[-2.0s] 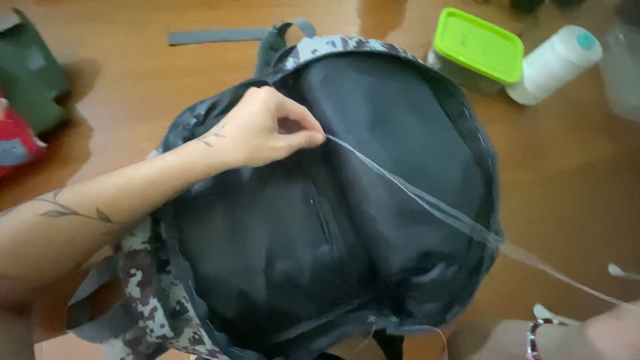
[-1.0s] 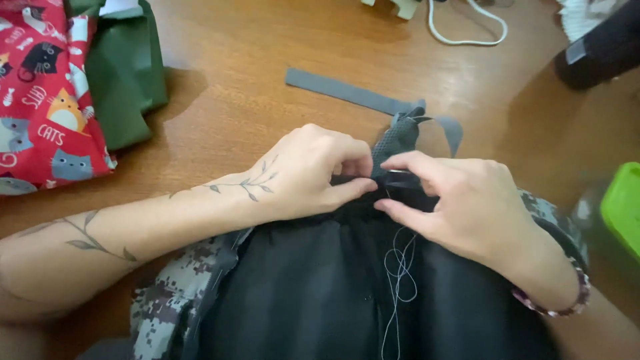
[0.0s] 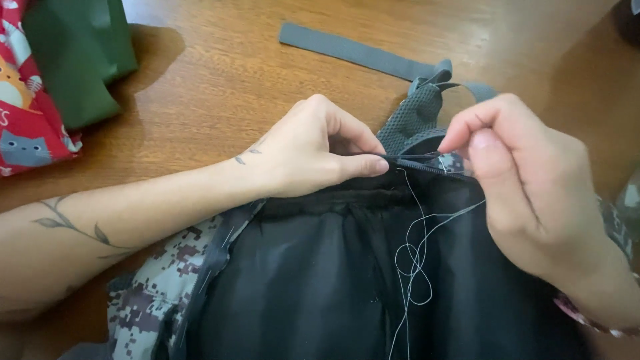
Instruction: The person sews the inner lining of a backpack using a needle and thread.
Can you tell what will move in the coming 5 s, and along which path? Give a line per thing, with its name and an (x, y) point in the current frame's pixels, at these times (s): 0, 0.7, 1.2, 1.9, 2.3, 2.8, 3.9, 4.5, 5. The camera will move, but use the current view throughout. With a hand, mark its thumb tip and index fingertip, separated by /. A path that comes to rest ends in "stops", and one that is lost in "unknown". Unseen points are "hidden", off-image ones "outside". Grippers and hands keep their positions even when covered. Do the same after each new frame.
sewing needle with white thread: (425, 154) (415, 178) (425, 173) (442, 187) (431, 183) (417, 165) (399, 172) stops
right hand: (483, 135)/(446, 152) (433, 191)/(429, 192) (456, 161)/(445, 161) (434, 189)/(432, 187) (411, 191)/(416, 183) (412, 171)/(419, 172) (422, 189)/(414, 169) (421, 181)/(417, 179) (415, 187)/(414, 183)

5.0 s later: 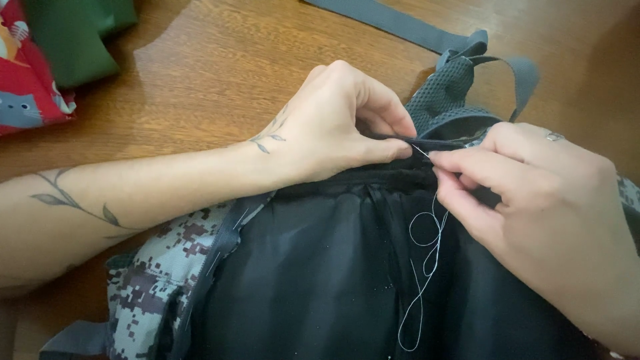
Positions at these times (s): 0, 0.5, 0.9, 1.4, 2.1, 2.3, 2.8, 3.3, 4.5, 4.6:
camouflage backpack with black lining: (370, 255) (371, 255) (370, 248) (366, 256) (366, 248) (367, 251) (368, 254) (367, 249) (363, 243) (366, 241)
sewing needle with white thread: (423, 153) (413, 155) (419, 160) (409, 160) (422, 148) (423, 148) (425, 151) (418, 149) (392, 161) (387, 161)
left hand: (409, 150)/(411, 144) (398, 159)/(419, 136) (388, 160)/(385, 159) (391, 158)/(367, 184) (392, 160)/(399, 149) (395, 156)/(396, 146) (391, 149)/(401, 152) (388, 157)/(403, 152) stops
right hand: (441, 170)/(440, 165) (421, 163)/(428, 166) (421, 175)/(439, 183) (422, 172)/(430, 180) (429, 156)/(431, 153) (433, 157)/(434, 154) (438, 155)/(438, 157) (435, 149)/(435, 157) (410, 156)/(447, 147) (404, 159)/(419, 132)

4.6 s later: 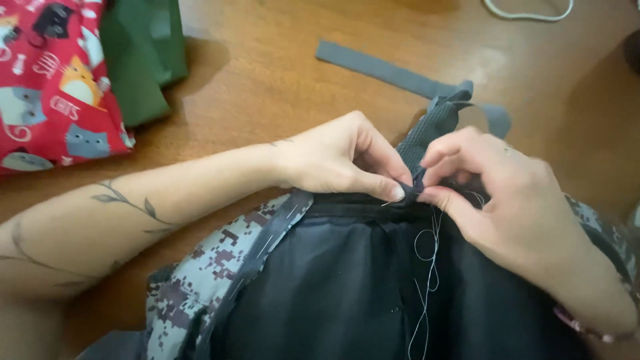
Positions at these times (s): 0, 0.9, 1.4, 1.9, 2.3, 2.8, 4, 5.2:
camouflage backpack with black lining: (380, 275) (386, 277) (394, 278) (380, 271) (365, 266) (365, 263) (364, 261) (363, 273)
sewing needle with white thread: (402, 200) (415, 216) (415, 216) (415, 216) (415, 216) (404, 194) (388, 187) (376, 197)
left hand: (401, 199)/(412, 192) (379, 192)/(385, 184) (374, 208)/(348, 219) (360, 225)/(330, 245) (358, 196)/(360, 193) (358, 184)/(363, 183) (359, 183)/(369, 184) (360, 206)/(339, 231)
right hand: (418, 199)/(432, 175) (512, 161)/(503, 150) (414, 207)/(419, 207) (417, 215)/(410, 200) (404, 203)/(403, 194) (462, 165)/(437, 187) (406, 202)/(404, 200) (389, 211)/(393, 210)

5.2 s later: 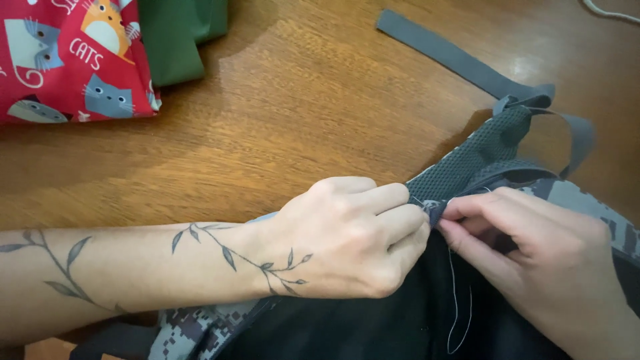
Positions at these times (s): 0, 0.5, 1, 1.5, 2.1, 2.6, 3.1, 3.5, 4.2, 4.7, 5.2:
camouflage backpack with black lining: (410, 295) (400, 286) (405, 281) (402, 278) (403, 279) (403, 278) (405, 280) (404, 280) (404, 280) (404, 289) (405, 287)
sewing needle with white thread: (432, 208) (432, 201) (440, 193) (443, 197) (441, 197) (441, 196) (441, 191) (439, 186) (444, 194) (438, 206) (441, 205)
left hand: (423, 221)/(390, 243) (409, 207)/(416, 201) (423, 186)/(425, 185) (419, 191)/(423, 188) (424, 189)/(424, 189) (423, 188)/(427, 188) (425, 190)/(421, 194) (416, 189)/(423, 186) (411, 192)/(428, 197) (422, 212)/(438, 207) (422, 213)/(437, 208)
right hand: (444, 226)/(450, 225) (443, 219)/(446, 211) (449, 215)/(449, 211) (454, 217)/(454, 215) (451, 220)/(451, 216) (450, 212)/(451, 212) (442, 202)/(448, 206) (438, 195)/(446, 196) (456, 188)/(452, 195) (450, 199)/(447, 209) (464, 218)/(469, 195)

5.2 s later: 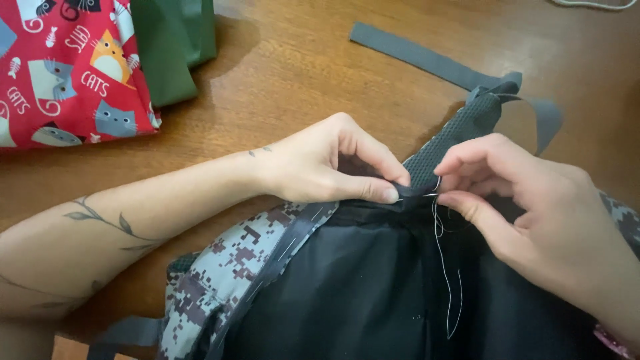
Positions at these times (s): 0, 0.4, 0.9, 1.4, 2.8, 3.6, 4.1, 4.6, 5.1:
camouflage backpack with black lining: (390, 275) (391, 277) (408, 284) (396, 276) (395, 308) (396, 354) (396, 354) (396, 354) (395, 332)
sewing needle with white thread: (418, 196) (406, 211) (406, 234) (421, 211) outside outside (605, 176) (474, 179) (482, 160)
left hand: (394, 202)/(411, 197) (401, 210)/(416, 201) (388, 256)/(349, 263) (386, 216)/(395, 216) (368, 201)/(362, 195) (386, 205)/(355, 223) (293, 198)/(268, 204) (276, 190)/(258, 182) (292, 216)/(268, 229)
right hand: (443, 206)/(443, 184) (430, 212)/(445, 192) (426, 216)/(446, 233) (423, 206)/(432, 200) outside unknown

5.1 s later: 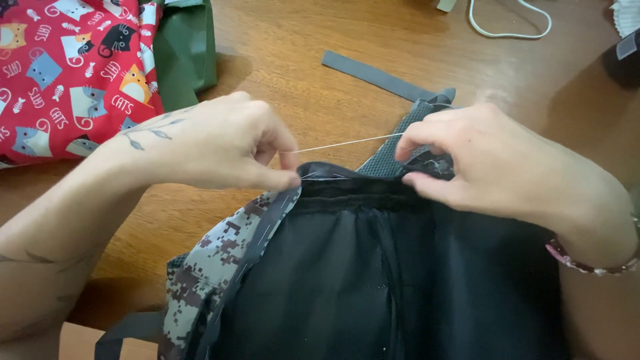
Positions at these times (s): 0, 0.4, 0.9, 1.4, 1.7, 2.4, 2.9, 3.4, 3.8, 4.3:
camouflage backpack with black lining: (370, 265) (367, 262) (368, 262) (368, 262) (365, 255) (358, 251) (373, 241) (358, 233) (356, 234) (352, 231)
sewing needle with white thread: (412, 138) (382, 139) (421, 87) (365, 165) (364, 165) (394, 150) (396, 149) (392, 151) (389, 147) (385, 146)
left hand: (291, 180)/(273, 191) (300, 204)/(295, 190) outside/(362, 359) (303, 225)/(286, 203) (270, 252)/(262, 204) (246, 162)/(262, 159) (329, 145)/(322, 154) (313, 159)/(274, 147) (310, 147)/(283, 118) (355, 150)/(363, 149)
right hand: (410, 177)/(405, 167) (374, 198)/(372, 158) (418, 105)/(403, 137) (367, 159)/(363, 159) (346, 188)/(348, 165) (381, 162)/(389, 164) (383, 163)/(386, 156) (385, 163)/(386, 157) (374, 163)/(382, 152) (379, 155)/(381, 149)

